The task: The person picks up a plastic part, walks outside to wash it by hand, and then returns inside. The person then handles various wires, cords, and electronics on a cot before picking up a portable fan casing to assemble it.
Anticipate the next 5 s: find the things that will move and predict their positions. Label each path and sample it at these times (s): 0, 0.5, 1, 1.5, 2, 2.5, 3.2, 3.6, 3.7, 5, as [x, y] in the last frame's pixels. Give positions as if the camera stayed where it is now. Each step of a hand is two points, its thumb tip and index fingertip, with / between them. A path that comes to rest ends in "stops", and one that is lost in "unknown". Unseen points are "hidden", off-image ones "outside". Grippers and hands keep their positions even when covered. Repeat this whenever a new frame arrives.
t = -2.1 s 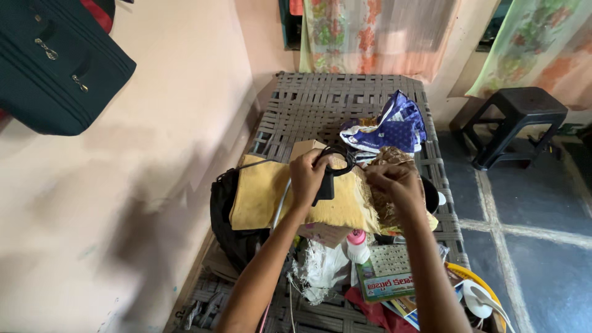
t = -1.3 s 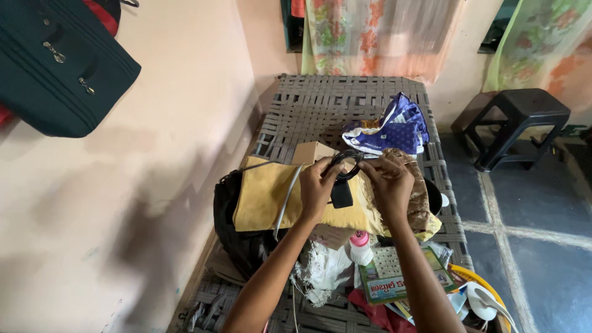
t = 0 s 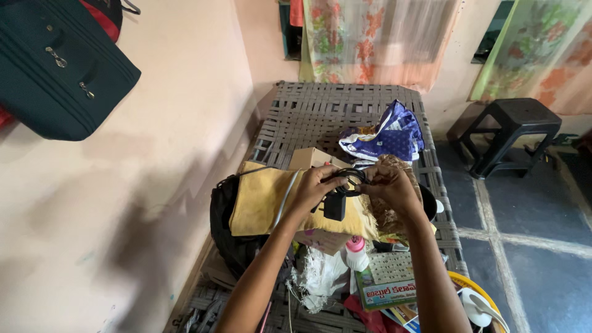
black power adapter with coiled cord: [341, 191] [340, 188] [341, 191] [377, 189] [412, 236] [403, 257] [372, 246] hidden hidden hidden
brown patterned cloth: [390, 171] [390, 171] [390, 171] [390, 171] [390, 171] [390, 171] [390, 171] [390, 171] [390, 171] [386, 153]
yellow printed bag: [427, 228] [427, 228] [427, 228] [427, 228] [427, 228] [427, 228] [427, 228] [427, 228] [427, 228] [415, 176]
left hand: [345, 181]/[345, 178] [350, 179]/[343, 175] [348, 184]/[350, 176] [361, 192]/[361, 183] [367, 239]/[367, 235] [367, 260]/[365, 256] [364, 265]/[362, 247] [362, 256]/[358, 238] [353, 253]/[348, 233] [395, 229]/[389, 222]
right hand: [360, 186]/[362, 179] [357, 182]/[364, 177] [358, 183]/[359, 170] [393, 190]/[395, 176] [420, 239]/[426, 233] [413, 260]/[423, 253] [403, 270]/[416, 254] [398, 255]/[413, 238] [399, 256]/[415, 236] [378, 254]/[378, 238]

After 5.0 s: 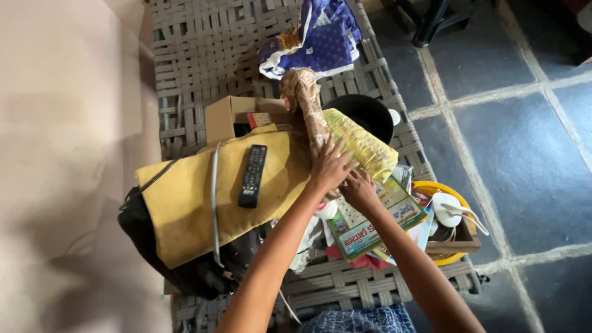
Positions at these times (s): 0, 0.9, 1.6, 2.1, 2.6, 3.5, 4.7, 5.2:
brown patterned cloth: [308, 111] [322, 78] [325, 81] [321, 88] [315, 106] [387, 126] stops
yellow printed bag: [361, 145] [332, 129] [328, 121] [330, 152] [324, 150] [323, 165] [322, 181] [322, 181]
black cooker pot with white handles: [363, 118] [363, 118] [352, 128] [375, 139] [395, 159] [401, 168] [396, 161] [397, 162]
pill blister strip and small vial: hidden hidden hidden [355, 156] [355, 156] [355, 156] [379, 172] [357, 165]
left hand: [357, 163]/[350, 153] [347, 161]/[341, 156] [337, 171]/[336, 166] [310, 157]/[311, 159] [305, 148]/[307, 142] [330, 206]/[328, 199] [382, 177]/[382, 165] [363, 173]/[357, 166]
right hand: [341, 189]/[340, 171] [361, 159]/[358, 154] [363, 166]/[370, 167] [406, 161]/[406, 150] [428, 183]/[427, 179] [430, 187]/[426, 186] [428, 186]/[424, 182] [429, 184]/[424, 181]

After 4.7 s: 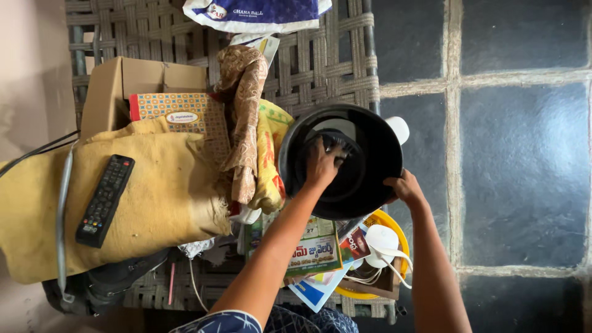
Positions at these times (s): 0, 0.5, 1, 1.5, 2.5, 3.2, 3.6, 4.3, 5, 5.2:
black cooker pot with white handles: [340, 162] [343, 162] [338, 163] [348, 151] outside stops
pill blister strip and small vial: [337, 155] [316, 141] [315, 153] [322, 138] [325, 129] [356, 148] [389, 164] [383, 165] [421, 174] [431, 170]
round grey plastic fan grille: [335, 148] [335, 148] [335, 148] [343, 144] [435, 129] [470, 187] [502, 144] [486, 150] [482, 191] [493, 198]
left hand: [341, 161]/[344, 147] [322, 150]/[318, 142] [324, 156]/[320, 152] [328, 149]/[324, 137] [326, 139]/[321, 125] [367, 156]/[367, 141] [397, 180]/[392, 161] [410, 200]/[411, 165] [443, 196]/[439, 179] [455, 184]/[451, 158]
right hand: [387, 180]/[384, 174] [387, 179]/[386, 172] [382, 176]/[382, 167] [378, 161]/[390, 151] [464, 164]/[477, 164] [498, 236]/[503, 248] [507, 195]/[536, 191] [502, 197]/[527, 189] [513, 236]/[535, 229] [522, 243]/[545, 237]

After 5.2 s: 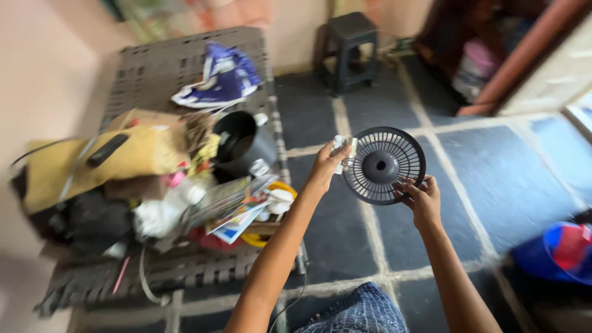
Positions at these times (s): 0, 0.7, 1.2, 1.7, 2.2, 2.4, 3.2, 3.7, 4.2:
pill blister strip and small vial: [344, 153] [460, 248] [515, 274] [557, 321] hidden hidden hidden hidden hidden
round grey plastic fan grille: [383, 166] outside outside outside outside outside [586, 202] [565, 149] [535, 85]
left hand: [350, 146]/[348, 141] [471, 250]/[470, 243] [522, 279]/[524, 274] [563, 328]/[565, 326] [586, 318]/[579, 311] [589, 275]/outside [546, 194]/[542, 196] [531, 142]/[536, 139] [507, 84]/[516, 80]
right hand: [406, 185]/[416, 179] outside outside outside outside outside outside outside/[585, 170] [553, 108]/[552, 106]

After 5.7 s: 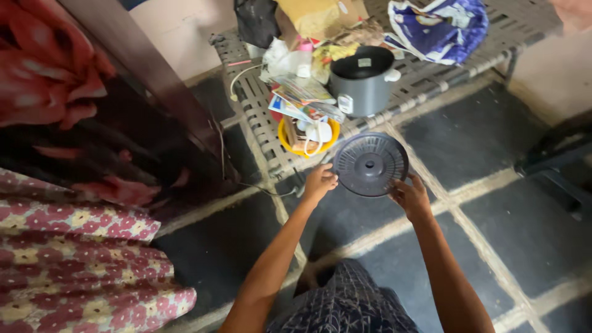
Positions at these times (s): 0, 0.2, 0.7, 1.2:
round grey plastic fan grille: [371, 165] [377, 152] [386, 112] [373, 124]
left hand: [336, 177]/[333, 165] [328, 166]/[325, 157] [321, 143]/[319, 138] [300, 139]/[300, 136]
right hand: [397, 182]/[402, 173] [397, 171]/[404, 164] [400, 128]/[408, 123] [383, 140]/[391, 136]

